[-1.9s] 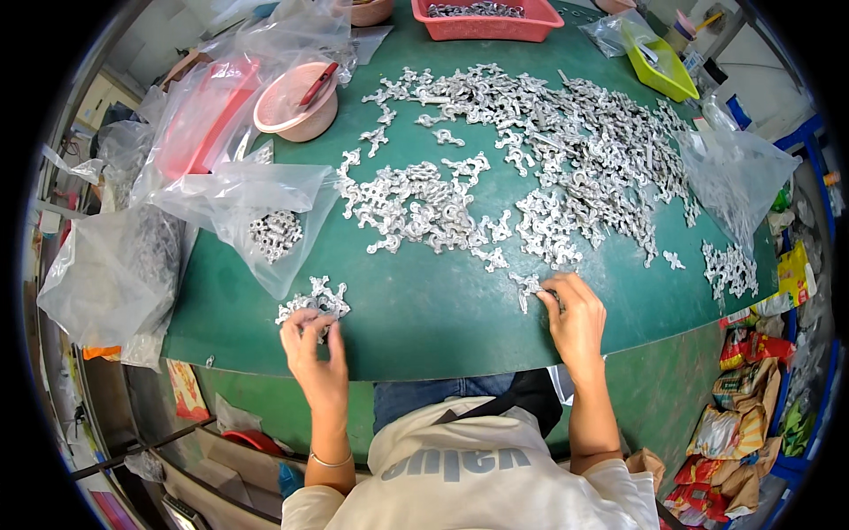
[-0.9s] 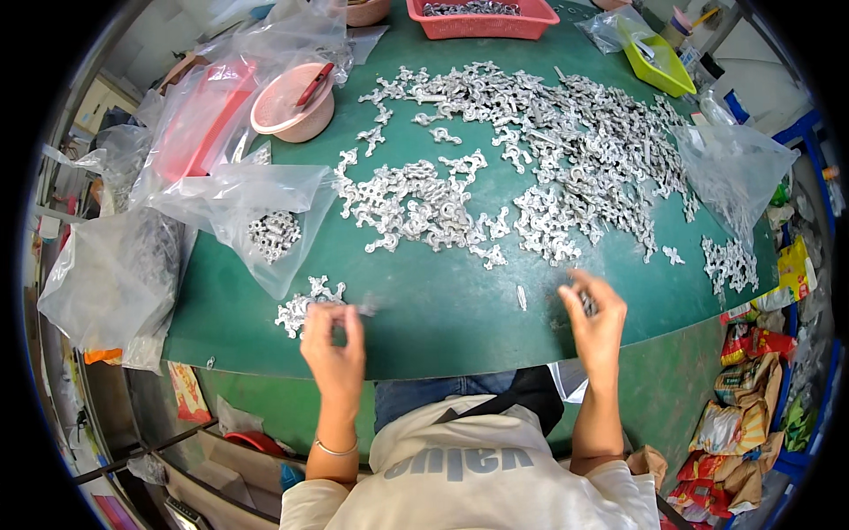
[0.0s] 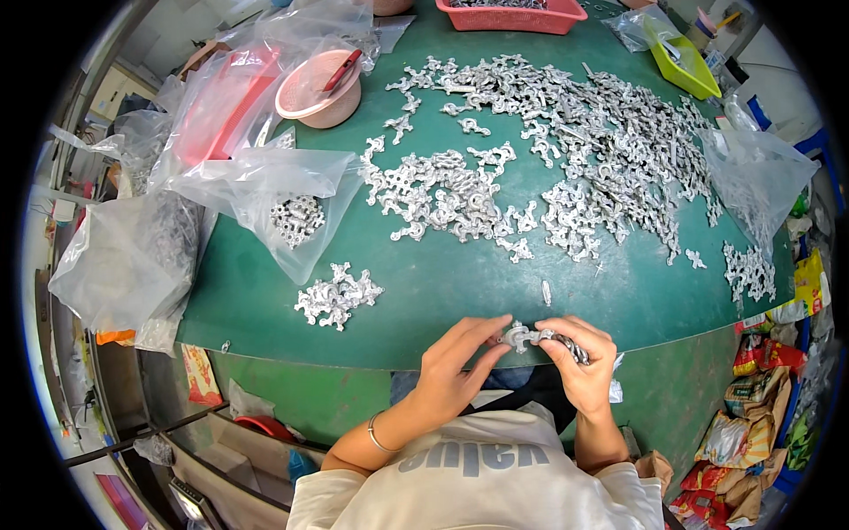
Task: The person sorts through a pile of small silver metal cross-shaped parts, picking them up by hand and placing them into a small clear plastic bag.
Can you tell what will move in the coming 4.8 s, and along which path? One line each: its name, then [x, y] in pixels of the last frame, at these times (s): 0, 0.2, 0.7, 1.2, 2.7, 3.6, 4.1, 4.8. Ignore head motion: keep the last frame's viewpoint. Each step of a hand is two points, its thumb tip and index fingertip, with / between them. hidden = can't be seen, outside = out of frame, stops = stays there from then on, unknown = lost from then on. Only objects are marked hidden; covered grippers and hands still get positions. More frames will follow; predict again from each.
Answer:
silver cross-shaped metal part: [520, 337] [522, 340] [364, 290] hidden hidden hidden hidden hidden
silver cross-shaped metal part: hidden hidden hidden [587, 271] [357, 269] hidden hidden hidden
silver cross-shaped metal part: hidden hidden hidden hidden [599, 276] [521, 343] [512, 330] [518, 343]
handful of silver metal parts: [573, 348] [574, 350] [609, 286] [615, 283] [615, 300] [565, 349] [563, 367] [571, 373]
left hand: [503, 347]/[509, 320] [502, 347]/[510, 328] [353, 297]/[347, 314] [375, 308]/[381, 322] [362, 287]/[357, 281] [507, 345]/[516, 315] [500, 342]/[500, 313] [495, 340]/[507, 326]
right hand: [543, 342]/[541, 326] [542, 342]/[540, 332] [584, 276]/[599, 261] [591, 273]/[601, 269] [591, 288]/[594, 274] [529, 345]/[527, 339] [524, 350]/[534, 334] [528, 363]/[540, 343]

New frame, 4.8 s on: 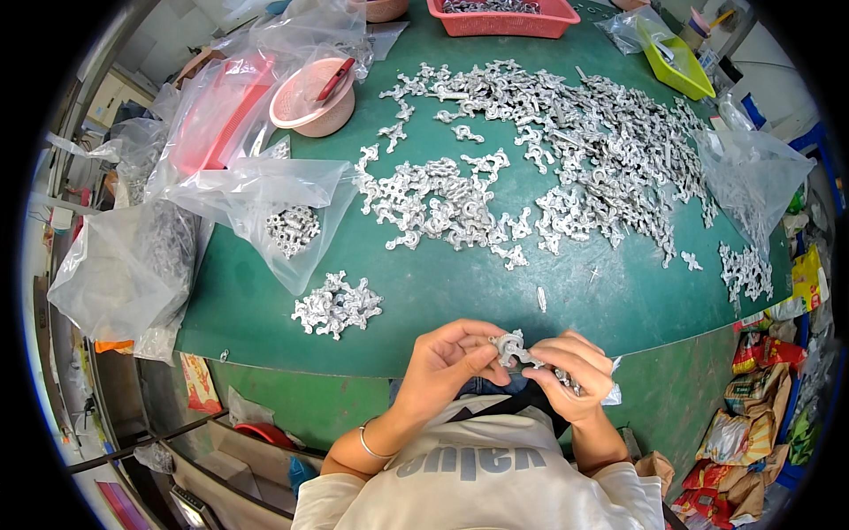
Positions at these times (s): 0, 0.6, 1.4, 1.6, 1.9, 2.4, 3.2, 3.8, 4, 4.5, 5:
silver cross-shaped metal part: [513, 350] [399, 308] hidden hidden hidden hidden hidden hidden hidden hidden hidden
silver cross-shaped metal part: hidden hidden [505, 335] [512, 341] [484, 332] [322, 307] hidden hidden hidden hidden hidden
silver cross-shaped metal part: [512, 256] [512, 256] [512, 256] [512, 256] [512, 256] [520, 269] [495, 343] [503, 350] [501, 349] [511, 346] hidden
handful of silver metal parts: [566, 379] [581, 274] [563, 343] [566, 345] [553, 338] [554, 287] [548, 347] [562, 369] [566, 366] [563, 346] [568, 323]
left hand: [491, 347]/[502, 333] [385, 305]/[381, 309] [480, 349]/[485, 324] [486, 354]/[485, 338] [451, 338]/[449, 341] [341, 312]/[328, 307] [466, 347]/[469, 351] [474, 358]/[482, 354] [476, 361]/[484, 342] [487, 370]/[488, 348] [447, 293]/[409, 239]
right hand: [523, 369]/[535, 350] [557, 266]/[564, 264] [531, 332]/[525, 341] [533, 332]/[529, 341] [523, 323]/[521, 324] [536, 278]/[538, 276] [515, 333]/[510, 346] [524, 345]/[526, 342] [527, 346]/[525, 337] [530, 334]/[522, 330] [587, 294]/[568, 294]

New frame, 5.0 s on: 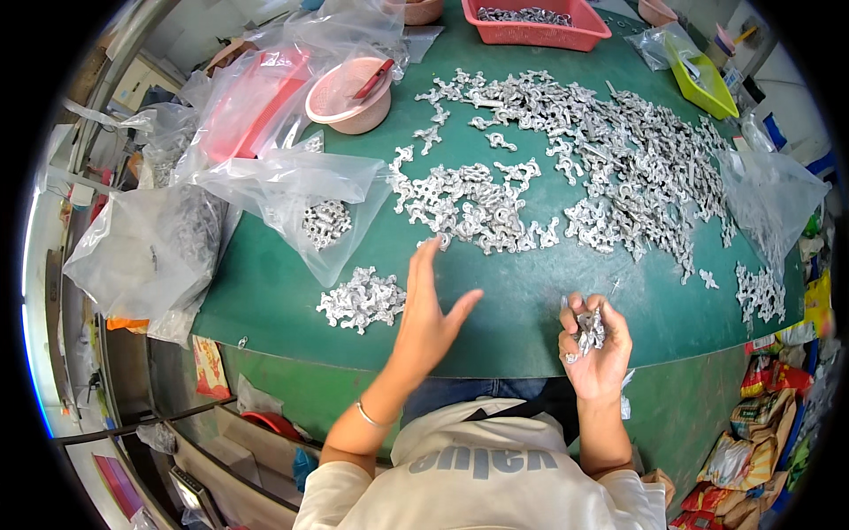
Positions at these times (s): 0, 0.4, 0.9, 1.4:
handful of silver metal parts: [589, 331] [571, 325] [600, 344] [590, 353]
small cluster of silver metal parts: [475, 228] [479, 227] [539, 265] [558, 265]
left hand: [475, 296]/[442, 240] [487, 246]/[460, 197] [525, 294]/[539, 267] [537, 312]/[534, 265]
right hand: [609, 304]/[591, 303] [577, 310]/[569, 288] [610, 325]/[595, 309] [606, 321]/[584, 312]

